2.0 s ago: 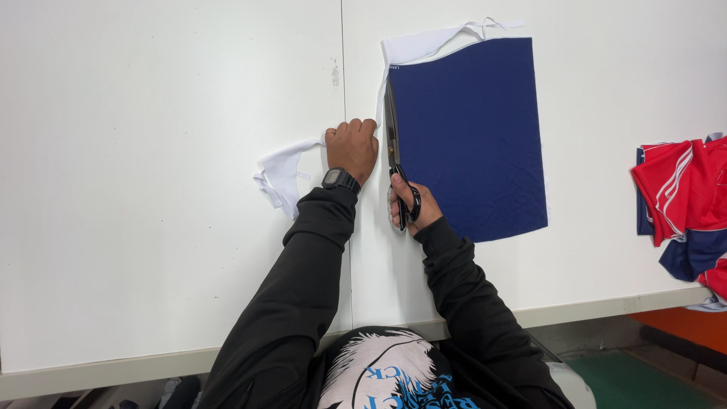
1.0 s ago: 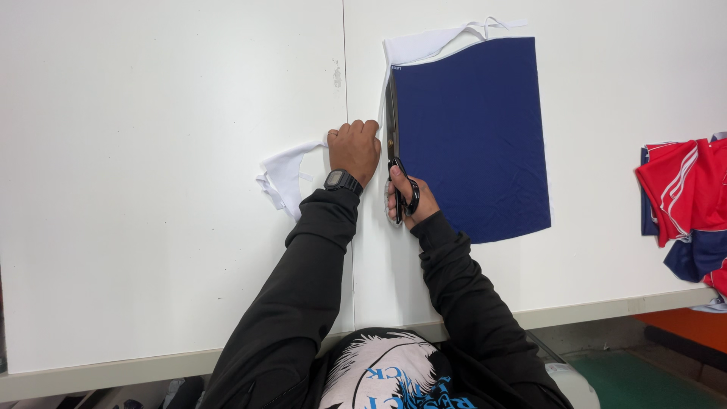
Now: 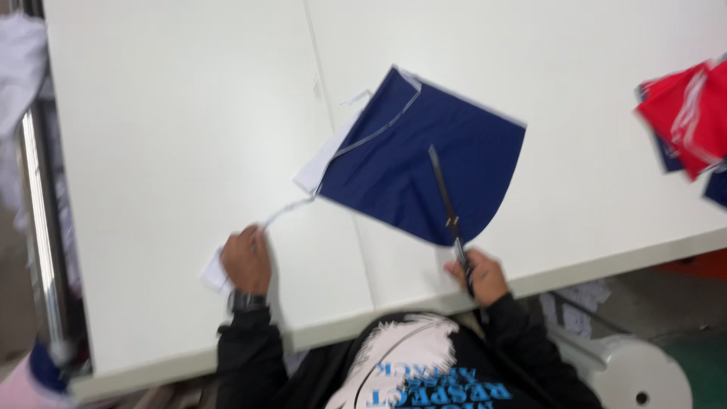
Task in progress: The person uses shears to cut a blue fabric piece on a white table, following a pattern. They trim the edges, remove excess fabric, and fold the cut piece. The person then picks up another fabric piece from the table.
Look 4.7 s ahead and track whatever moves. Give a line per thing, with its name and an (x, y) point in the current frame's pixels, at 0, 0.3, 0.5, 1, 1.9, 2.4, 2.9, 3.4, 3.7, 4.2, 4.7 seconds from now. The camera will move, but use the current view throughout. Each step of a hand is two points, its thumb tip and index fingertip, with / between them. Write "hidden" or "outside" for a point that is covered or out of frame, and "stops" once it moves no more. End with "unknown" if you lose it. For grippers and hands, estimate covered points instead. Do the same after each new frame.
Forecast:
black-handled shears: (452, 225) (465, 183) (464, 184) (449, 206) (378, 260) (427, 227) (579, 141) (597, 168) (612, 199) (602, 194) (599, 183)
navy blue fabric piece: (426, 157) (397, 187) (397, 187) (397, 187) (397, 187) (397, 187) (397, 187) (415, 198) (409, 196) (386, 186) (426, 271)
white fabric scrap strip: (278, 211) (297, 203) (295, 206) (288, 213) (287, 216) (233, 268) hidden hidden hidden hidden hidden
left hand: (263, 222)/(257, 216) (293, 214)/(289, 195) (304, 218)/(305, 205) (301, 221)/(294, 223) (296, 224)/(289, 225) (233, 287)/(216, 280) outside (295, 194)/(283, 185) (306, 175)/(290, 164) (292, 163)/(278, 170) (370, 183)/(363, 194)
right hand: (444, 264)/(458, 266) (455, 227)/(482, 220) (460, 224)/(487, 216) (448, 254)/(466, 245) (385, 291)/(401, 296) (432, 272)/(445, 265) (550, 188)/(576, 196) (573, 210)/(599, 231) (586, 233)/(607, 258) (584, 243)/(610, 242) (418, 229)/(417, 172)

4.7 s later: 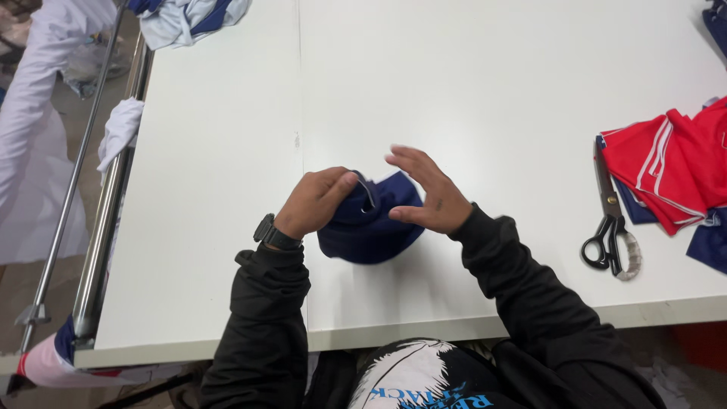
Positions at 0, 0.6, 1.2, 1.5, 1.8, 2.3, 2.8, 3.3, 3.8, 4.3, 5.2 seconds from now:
navy blue fabric piece: (369, 222) (356, 248) (329, 169) (356, 181) (371, 180) (361, 188) (370, 220) (393, 214) (382, 218) (384, 213) (461, 173)
left hand: (353, 174)/(352, 187) (361, 202)/(346, 192) (260, 158)/(253, 148) (380, 258)/(381, 248) (400, 249)/(403, 231) (324, 259)/(310, 241) (288, 216)/(274, 206) (297, 198)/(291, 199) (297, 207)/(289, 195) (312, 229)/(297, 215) (384, 170)/(373, 145)
right hand: (393, 214)/(389, 163) (429, 155)/(410, 141) (433, 103)/(432, 99) (470, 141)/(459, 134) (494, 159)/(487, 137) (444, 259)/(440, 233) (448, 156)/(443, 146) (445, 126)/(451, 119) (431, 148)/(434, 127) (449, 249)/(453, 223) (537, 193)/(548, 176)

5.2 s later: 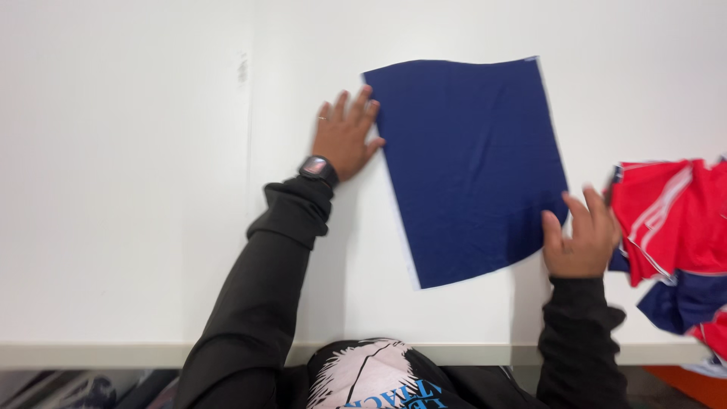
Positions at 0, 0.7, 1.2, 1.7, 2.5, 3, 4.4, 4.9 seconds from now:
black-handled shears: (609, 195) (628, 229) (499, 358) (433, 350) (430, 346) (419, 341) (413, 324) (411, 335)
left hand: (381, 143)/(373, 104) (403, 263)/(410, 236) (401, 270)/(408, 242) (401, 269)/(406, 241) (403, 270)/(409, 242) (404, 272)/(410, 244) (408, 278)/(412, 249) (412, 265)/(407, 259)
right hand: (546, 218)/(564, 204) (581, 256)/(613, 251) (504, 380)/(499, 371) (460, 366)/(458, 367) (457, 360)/(463, 364) (456, 352)/(459, 360) stops

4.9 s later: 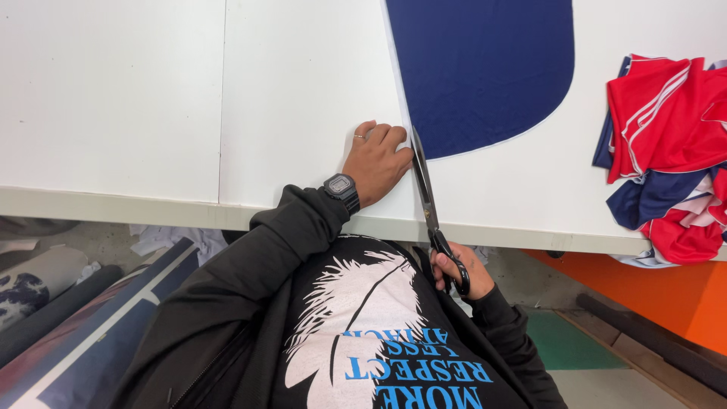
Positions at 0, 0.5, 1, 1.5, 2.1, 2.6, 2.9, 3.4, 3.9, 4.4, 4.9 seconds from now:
black-handled shears: (429, 211) (428, 209) (430, 204) (430, 194) (430, 186) (429, 176) (431, 170) (431, 163) (430, 155) (428, 151) (430, 160)
right hand: (437, 254)/(435, 265) (432, 250)/(432, 262) (436, 245)/(435, 258) (432, 237)/(435, 249) (432, 228)/(436, 242) (433, 218)/(436, 233) (438, 211)/(439, 229) (438, 204)/(437, 221) (439, 196)/(436, 214) (433, 193)/(434, 212) (441, 201)/(436, 218)

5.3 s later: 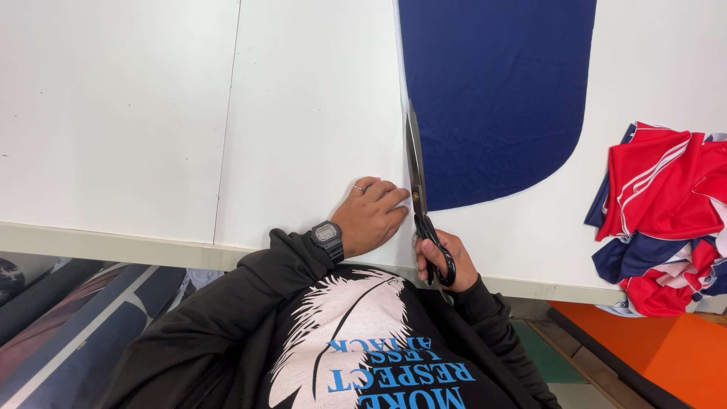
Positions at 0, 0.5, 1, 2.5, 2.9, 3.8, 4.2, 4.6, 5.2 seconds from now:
black-handled shears: (418, 197) (418, 192) (419, 186) (422, 172) (422, 169) (422, 153) (419, 149) (420, 144) (420, 137)
right hand: (425, 240)/(419, 254) (425, 236)/(421, 250) (424, 229)/(422, 244) (428, 215)/(424, 231) (423, 213)/(425, 227) (425, 195)/(425, 214) (426, 189)/(423, 210) (429, 182)/(424, 204) (433, 173)/(423, 198)

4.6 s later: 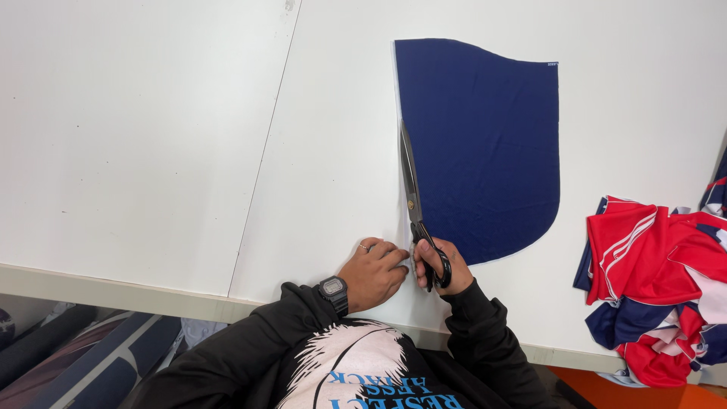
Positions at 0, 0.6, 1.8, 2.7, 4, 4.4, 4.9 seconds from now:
black-handled shears: (413, 206) (413, 199) (413, 180) (412, 171) (413, 157) (414, 149) (413, 146)
right hand: (422, 239)/(418, 260) (425, 231)/(417, 254) (424, 211)/(418, 235) (416, 201)/(415, 222) (416, 184)/(415, 207) (420, 177)/(416, 202) (421, 172)/(415, 198)

